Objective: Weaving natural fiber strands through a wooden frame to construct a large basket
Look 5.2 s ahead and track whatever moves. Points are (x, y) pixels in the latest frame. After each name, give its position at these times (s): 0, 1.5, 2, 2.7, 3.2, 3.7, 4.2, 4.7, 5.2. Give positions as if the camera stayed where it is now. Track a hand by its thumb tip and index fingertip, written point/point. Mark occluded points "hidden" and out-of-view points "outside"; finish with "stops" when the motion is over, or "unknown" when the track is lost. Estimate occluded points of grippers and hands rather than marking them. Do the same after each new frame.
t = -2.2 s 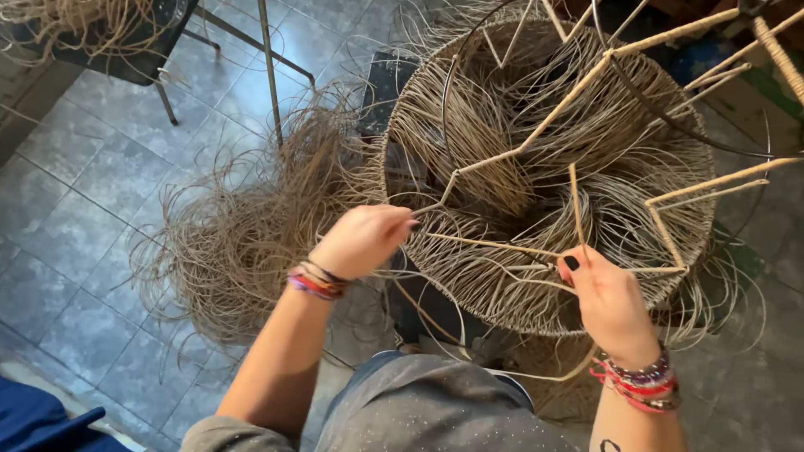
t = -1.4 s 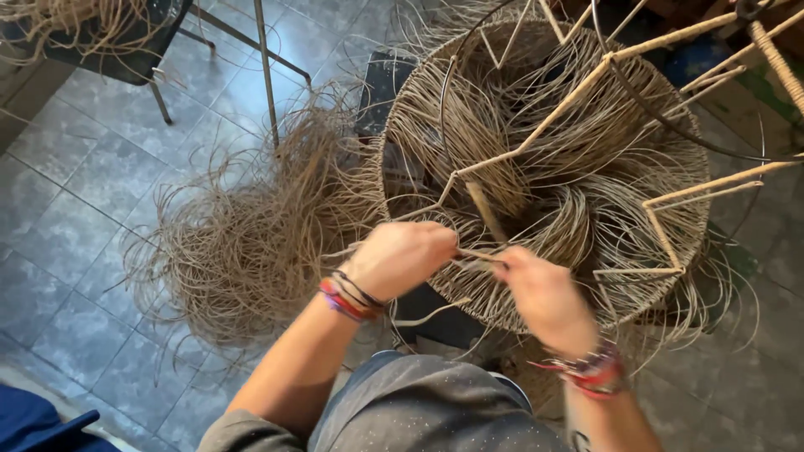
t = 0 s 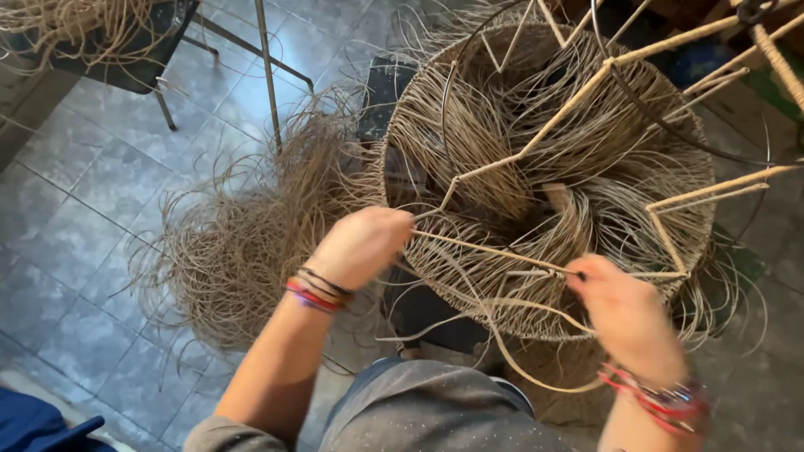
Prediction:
long tan fiber strand: (515, 256) (501, 278) (509, 275) (505, 266) (517, 263) (527, 252) (545, 275) (558, 305) (583, 327)
left hand: (402, 235)/(396, 245) (488, 275)/(479, 278) (483, 262)/(479, 265) (493, 258)/(487, 254) (478, 247)/(480, 260) (460, 220)/(457, 211) (484, 199)/(494, 199) (558, 278)/(569, 266) (578, 288)/(582, 289)
right hand: (585, 287)/(565, 269) (518, 292)/(503, 281) (530, 297)/(517, 293) (514, 292)/(501, 292) (539, 294)/(520, 289) (568, 294)/(559, 317) (605, 306)/(568, 291) (554, 328)/(525, 333) (595, 350)/(585, 341)

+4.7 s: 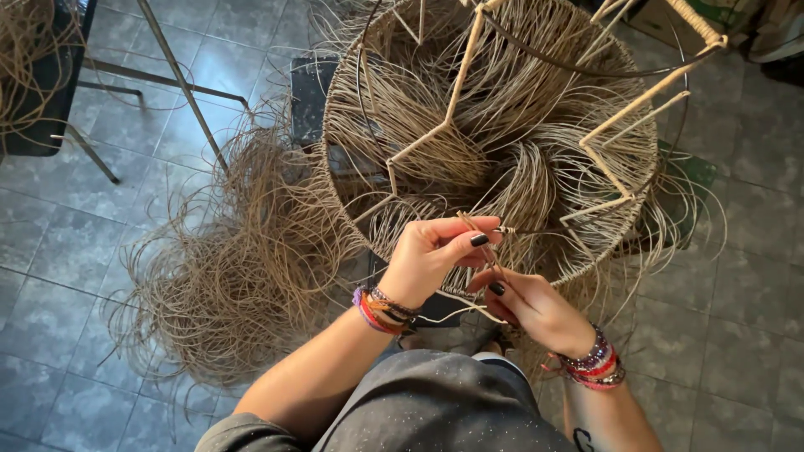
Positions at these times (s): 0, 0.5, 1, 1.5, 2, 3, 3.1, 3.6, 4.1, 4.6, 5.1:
long tan fiber strand: (492, 261) (521, 276) (590, 295) (626, 334) (703, 333) (684, 297) (679, 287) (669, 277) (658, 278) (649, 279) (639, 280)
left hand: (483, 235)/(494, 220) (499, 240)/(505, 240) (473, 231)/(490, 250) (552, 297)/(548, 318) (649, 323)/(650, 336) (597, 300)/(608, 310) (553, 290)/(552, 298) (555, 285)/(548, 289) (602, 296)/(597, 270) (605, 298)/(610, 244) (582, 295)/(597, 240)
right hand: (494, 284)/(471, 296) (543, 294)/(533, 288) (678, 350)/(649, 357) (692, 366)/(667, 362) (742, 343)/(718, 339) (743, 306)/(725, 315) (781, 298)/(765, 317) (755, 292)/(738, 310) (732, 287)/(715, 289) (691, 284)/(678, 289) (689, 288)/(675, 299)

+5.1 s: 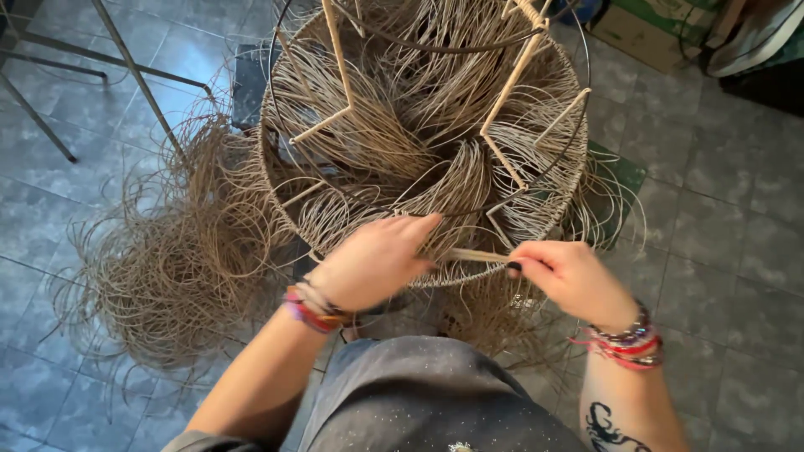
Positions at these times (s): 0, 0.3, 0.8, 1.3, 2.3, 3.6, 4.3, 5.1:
long tan fiber strand: (477, 256) (488, 262) (482, 262) (458, 214) (464, 233) (472, 232) (463, 234) (452, 231)
left hand: (424, 269)/(440, 216) (467, 265)/(469, 260) (457, 255)/(460, 265) (436, 230)/(434, 204) (473, 266)/(465, 276) (462, 220)/(460, 228) (465, 256)/(464, 245) (465, 249)/(467, 265)
right hand: (522, 265)/(512, 276) (522, 268)/(504, 271) (514, 270)/(505, 273) (491, 208)/(474, 211) (475, 259)/(457, 252) (478, 246)/(478, 246) (476, 249)/(468, 252) (466, 240)/(461, 238)

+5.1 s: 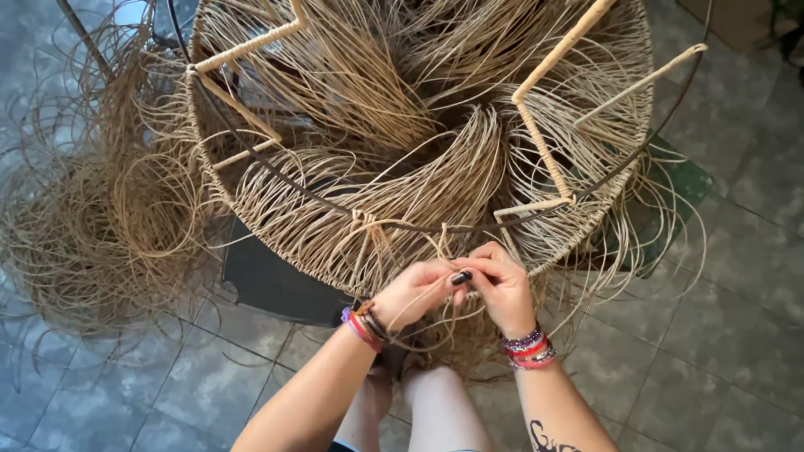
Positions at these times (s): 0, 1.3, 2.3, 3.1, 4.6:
long tan fiber strand: (443, 247) (424, 243) (431, 252) (434, 253) (436, 226)
left hand: (459, 280)/(458, 302) (448, 269)/(455, 277) (464, 321)/(474, 331) (464, 307)/(477, 316) (414, 143)/(425, 164)
right hand: (464, 267)/(456, 260) (455, 260)/(443, 252) (455, 260)/(447, 254) (458, 264)/(450, 258) (452, 280)/(436, 286)

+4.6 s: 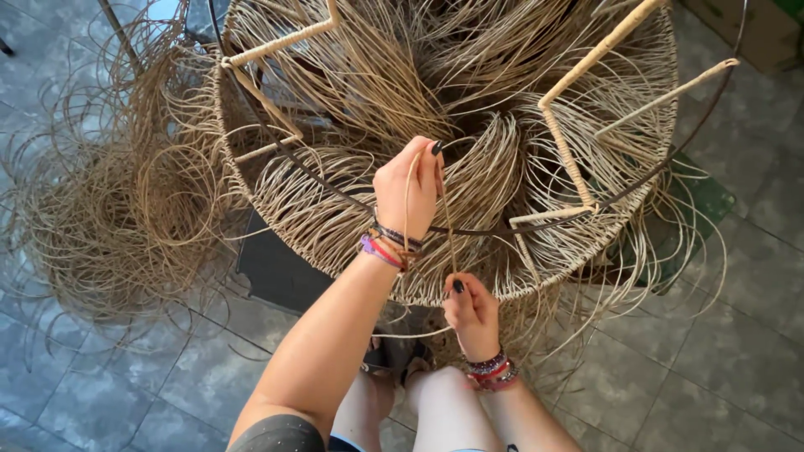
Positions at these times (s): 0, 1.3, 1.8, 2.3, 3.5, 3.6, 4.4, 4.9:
long tan fiber strand: (448, 229) (450, 236) (441, 245) (443, 235) (385, 218) (375, 213) hidden hidden
long tan fiber strand: hidden hidden hidden hidden hidden hidden (274, 138) (147, 157)
left hand: (432, 145)/(442, 166) (449, 235)/(437, 263) (425, 275)/(454, 250) (436, 236)/(450, 245) (358, 264)/(362, 255) (310, 252)/(319, 244) (209, 161)/(221, 153) (124, 107)/(155, 105)
right hand: (461, 284)/(445, 289) (461, 222)/(462, 223) (464, 227)/(447, 224) (461, 228)/(440, 224) (418, 267)/(392, 235) (368, 299)/(338, 260) (323, 190)/(327, 172) (165, 181)/(163, 162)

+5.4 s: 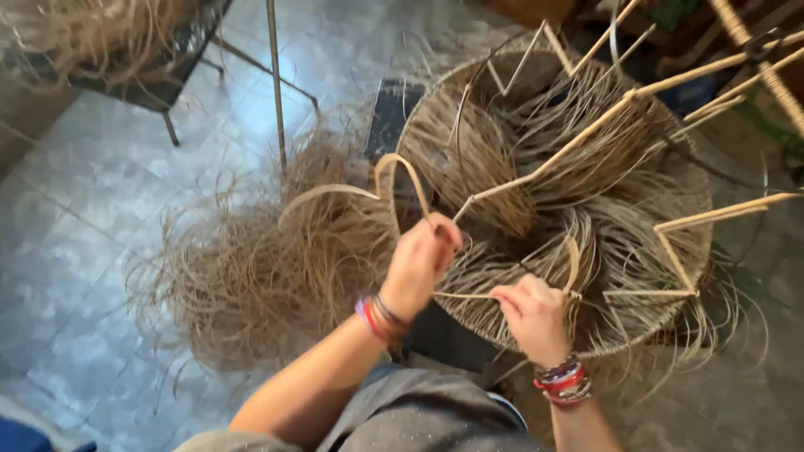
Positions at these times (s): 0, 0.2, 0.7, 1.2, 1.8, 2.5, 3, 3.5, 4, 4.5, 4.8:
long tan fiber strand: (425, 211) (458, 217) (471, 238) (479, 247) (468, 271) (513, 298) (516, 294) (521, 303) (533, 307) (540, 316) (526, 308)
left hand: (435, 223)/(459, 244) (455, 255)/(465, 250) (471, 332)/(471, 332) (482, 257)/(495, 228) (517, 323)/(509, 313) (504, 311)/(522, 283) (430, 227)/(459, 233) (491, 254)/(496, 271) (548, 322)/(545, 345) (506, 300)/(539, 308) (550, 324)/(544, 350)
right hand: (498, 298)/(491, 296) (474, 297)/(476, 296) (504, 255)/(493, 252) (508, 294)/(497, 288) (518, 277)/(495, 278) (559, 317)/(533, 318) (580, 334)/(561, 351) (573, 344)/(544, 344) (551, 343)/(527, 349) (569, 350)/(549, 342) (554, 351)/(527, 335)

